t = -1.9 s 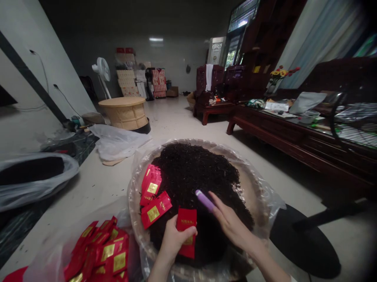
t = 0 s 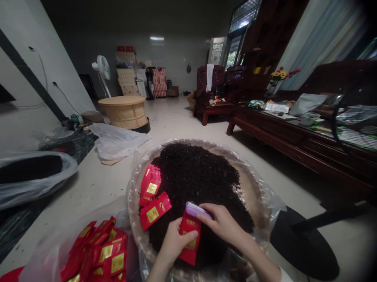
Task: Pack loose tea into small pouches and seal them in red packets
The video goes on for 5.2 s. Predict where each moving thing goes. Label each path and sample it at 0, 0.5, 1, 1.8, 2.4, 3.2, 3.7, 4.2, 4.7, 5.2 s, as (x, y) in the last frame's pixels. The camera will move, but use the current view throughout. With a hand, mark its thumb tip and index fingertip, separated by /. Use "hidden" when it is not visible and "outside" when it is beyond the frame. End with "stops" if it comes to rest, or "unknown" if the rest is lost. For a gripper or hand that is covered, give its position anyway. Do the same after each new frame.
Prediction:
purple heat sealer: (200, 213) (197, 216) (218, 203) (226, 212) (226, 212) (220, 206) (242, 207) stops
red packet with gold label: (190, 236) (191, 241) (187, 238) (191, 256) (186, 261) (97, 275) (97, 275) hidden hidden hidden
red foil-lined packet: (156, 211) (156, 211) (156, 211) (156, 211) (156, 211) (160, 208) (174, 216) (186, 233) (186, 234) (186, 239)
left hand: (199, 234)/(195, 224) (201, 234)/(196, 223) (189, 218)/(188, 215) (187, 219)/(195, 226) (187, 230)/(190, 240) (158, 222)/(160, 209) (166, 213)/(169, 209) (185, 225)/(187, 221) (185, 227)/(188, 223) (183, 231)/(186, 227)
right hand: (196, 214)/(193, 213) (194, 216)/(194, 219) (213, 200)/(213, 197) (195, 223)/(195, 238) (192, 231)/(194, 245) (221, 208)/(221, 196) (205, 213)/(203, 198) (195, 222)/(193, 206) (198, 224)/(195, 209) (196, 225)/(195, 223)

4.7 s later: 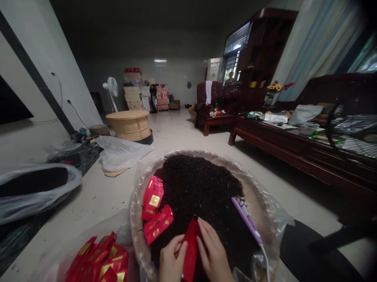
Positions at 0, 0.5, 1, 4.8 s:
red foil-lined packet: (190, 249) (189, 255) (193, 255) (181, 241)
left hand: (189, 241)/(191, 238) (187, 246)/(190, 242) (190, 250)/(193, 249) (180, 166)/(176, 165)
right hand: (202, 238)/(198, 221) (200, 239)/(199, 237) (197, 258)/(193, 261) (207, 165)/(208, 167)

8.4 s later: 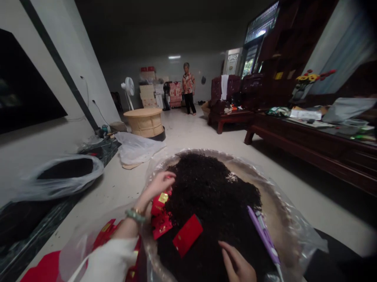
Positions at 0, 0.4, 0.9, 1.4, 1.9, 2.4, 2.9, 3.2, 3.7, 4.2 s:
red foil-lined packet: (188, 235) (192, 234) (197, 245) (208, 255) (202, 245) (190, 244) (182, 244) (181, 245) (187, 250) (187, 250)
left hand: (175, 183)/(175, 177) (191, 244)/(190, 220) (196, 238)/(196, 220) (196, 241)/(206, 240) (201, 257)/(198, 230) (186, 240)/(184, 226) (184, 237)/(177, 227) (184, 238)/(172, 226) (188, 242)/(182, 234) (186, 246)/(185, 238)

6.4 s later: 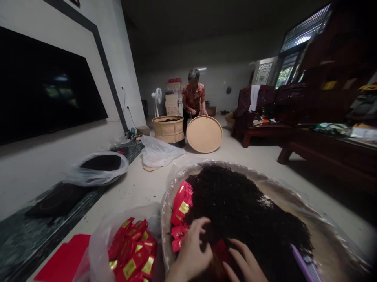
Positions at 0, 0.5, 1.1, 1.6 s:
left hand: (205, 240)/(206, 216) (193, 206)/(179, 185) (218, 265)/(214, 232) (218, 263)/(213, 234)
right hand: (227, 262)/(222, 251) (235, 263)/(227, 253) (235, 254)/(225, 245) (224, 254)/(224, 263)

